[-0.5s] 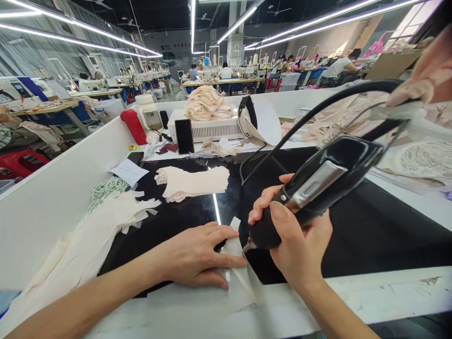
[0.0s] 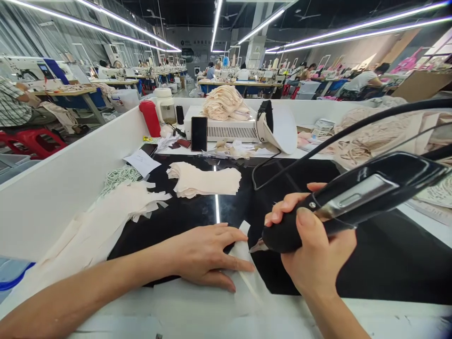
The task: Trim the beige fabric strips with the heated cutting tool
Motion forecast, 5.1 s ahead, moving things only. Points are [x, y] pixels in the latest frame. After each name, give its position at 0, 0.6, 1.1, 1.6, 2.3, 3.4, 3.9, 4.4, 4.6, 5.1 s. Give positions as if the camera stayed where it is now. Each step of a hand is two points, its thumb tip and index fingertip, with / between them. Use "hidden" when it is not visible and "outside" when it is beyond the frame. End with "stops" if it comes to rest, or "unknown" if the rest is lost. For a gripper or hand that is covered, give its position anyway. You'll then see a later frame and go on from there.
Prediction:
black corded heated cutting tool: [350, 200] [329, 190] [320, 189] [345, 175] [381, 166] stops
beige fabric piece: [226, 292] [230, 290] [231, 290] [225, 280] [220, 284] [228, 266] [232, 259] [211, 256] [207, 243] [196, 235]
left hand: [240, 300]/[253, 270] [242, 301]/[256, 270] [241, 299]/[256, 268] [234, 242]/[246, 237] [224, 245]/[246, 242] [226, 231]/[226, 234] [238, 276]/[245, 263] [205, 264]/[210, 269] [182, 219]/[182, 220] [187, 200]/[191, 221]
right hand: [292, 202]/[309, 189] [290, 191]/[309, 181] [286, 187]/[304, 176] [302, 186]/[313, 174] [275, 237]/[272, 233] [257, 233]/[248, 240] [220, 257]/[207, 248] [209, 279]/[214, 257] [208, 252]/[216, 241] [186, 221]/[197, 222]

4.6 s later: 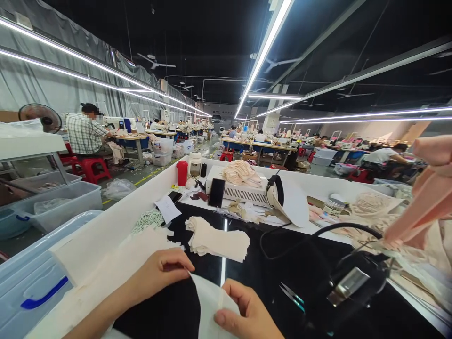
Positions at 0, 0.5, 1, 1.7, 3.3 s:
beige fabric piece: [213, 309] [203, 296] [220, 241] [215, 240] [219, 241]
left hand: [195, 275]/[193, 275] [203, 258]/[201, 279] [207, 223]/[199, 230] [197, 222]/[195, 223] [193, 234]/[196, 227]
right hand: [215, 317]/[221, 311] [199, 278]/[206, 283] [230, 236]/[233, 238] [232, 240]/[229, 235] [219, 273]/[215, 251]

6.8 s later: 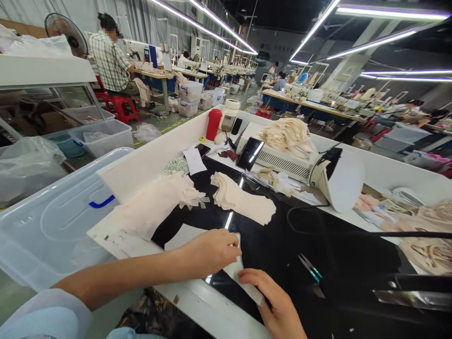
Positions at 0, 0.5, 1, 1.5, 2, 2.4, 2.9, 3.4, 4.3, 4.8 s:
black corded heated cutting tool: [403, 297] [403, 297] [380, 272] [356, 245] [339, 233] [329, 232] [330, 233] [330, 232] [328, 231] [337, 233]
beige fabric piece: [212, 254] [219, 254] [220, 255] [222, 257] [221, 256] [221, 256] [217, 256] stops
left hand: [231, 256]/[231, 261] [236, 267]/[239, 271] [242, 246]/[238, 239] [240, 247]/[240, 246] [241, 249]/[240, 246] [240, 247]/[243, 243] [244, 265]/[239, 264] [240, 260]/[241, 267] [244, 262]/[248, 260] [244, 262]/[247, 262]

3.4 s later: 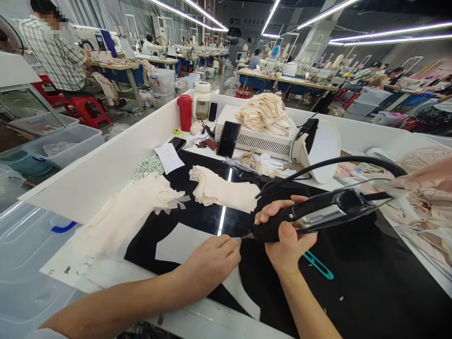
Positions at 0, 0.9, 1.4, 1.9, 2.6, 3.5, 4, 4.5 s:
black corded heated cutting tool: [311, 216] [308, 215] [317, 216] [311, 216] [307, 215] [345, 237] [383, 282] [366, 277]
beige fabric piece: [206, 256] [207, 255] [207, 254] [207, 254] [207, 254] [202, 251] [198, 244] [197, 243]
left hand: [231, 255]/[232, 262] [235, 256]/[238, 253] [235, 256]/[238, 254] [235, 256]/[239, 253] [236, 256]/[239, 252] [227, 247]/[235, 245] [249, 295]/[250, 287] [247, 288]/[247, 277]
right hand: [279, 218]/[292, 198] [279, 217]/[292, 198] [284, 216]/[297, 199] [277, 216]/[292, 201] [275, 214]/[289, 198] [307, 236]/[320, 216] [333, 281]/[341, 249] [322, 276]/[332, 247]

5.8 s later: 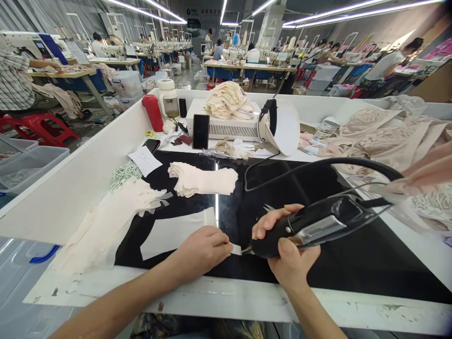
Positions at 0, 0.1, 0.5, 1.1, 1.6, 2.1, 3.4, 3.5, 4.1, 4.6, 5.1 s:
black corded heated cutting tool: [309, 226] [312, 227] [316, 230] [298, 215] [289, 214] [302, 219] [306, 229] [308, 228] [306, 199] [301, 190] [291, 198]
beige fabric piece: [187, 234] [187, 234] [189, 236] [192, 236] [192, 236] [192, 237] [192, 237] [192, 235] [207, 257] [206, 258] [203, 256]
left hand: [231, 251]/[232, 249] [228, 246]/[230, 248] [225, 245]/[225, 249] [227, 247]/[224, 252] [227, 247]/[225, 251] [227, 247]/[224, 252] [227, 246]/[225, 251] [226, 243]/[226, 246] [216, 239]/[214, 247] [231, 250]/[242, 231] [222, 249]/[228, 229]
right hand: [276, 234]/[286, 210] [277, 235]/[286, 211] [284, 237]/[292, 213] [269, 221]/[280, 201] [261, 221]/[272, 203] [269, 225]/[282, 206] [272, 234]/[282, 213] [272, 232]/[282, 212] [275, 201]/[290, 189] [259, 196]/[279, 192] [255, 202]/[272, 193]

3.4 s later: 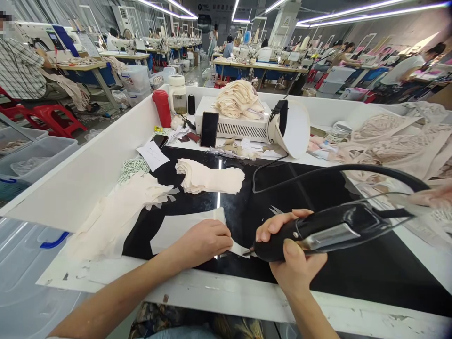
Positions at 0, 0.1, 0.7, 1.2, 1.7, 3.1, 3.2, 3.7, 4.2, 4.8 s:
black corded heated cutting tool: [319, 232] [320, 231] [318, 202] [313, 193] [302, 200] [294, 200] [294, 200] [299, 208] [297, 211] [310, 216]
beige fabric piece: [196, 233] [197, 231] [211, 254] [210, 254] [206, 252] [207, 256] [206, 256] [208, 254] [207, 254] [210, 246]
left hand: [231, 244]/[229, 249] [231, 241]/[230, 244] [221, 237]/[218, 245] [235, 248]/[246, 230] [225, 247]/[232, 227] [228, 248]/[233, 231] [228, 248]/[233, 231] [227, 246]/[240, 228] [228, 246]/[240, 226] [209, 244]/[218, 244]
right hand: [283, 235]/[294, 214] [282, 233]/[293, 213] [285, 202]/[302, 191] [269, 196]/[290, 193] [265, 202]/[283, 193] [260, 200]/[277, 192] [261, 201]/[278, 193] [265, 207]/[278, 197] [260, 212]/[273, 202] [275, 216]/[283, 203]

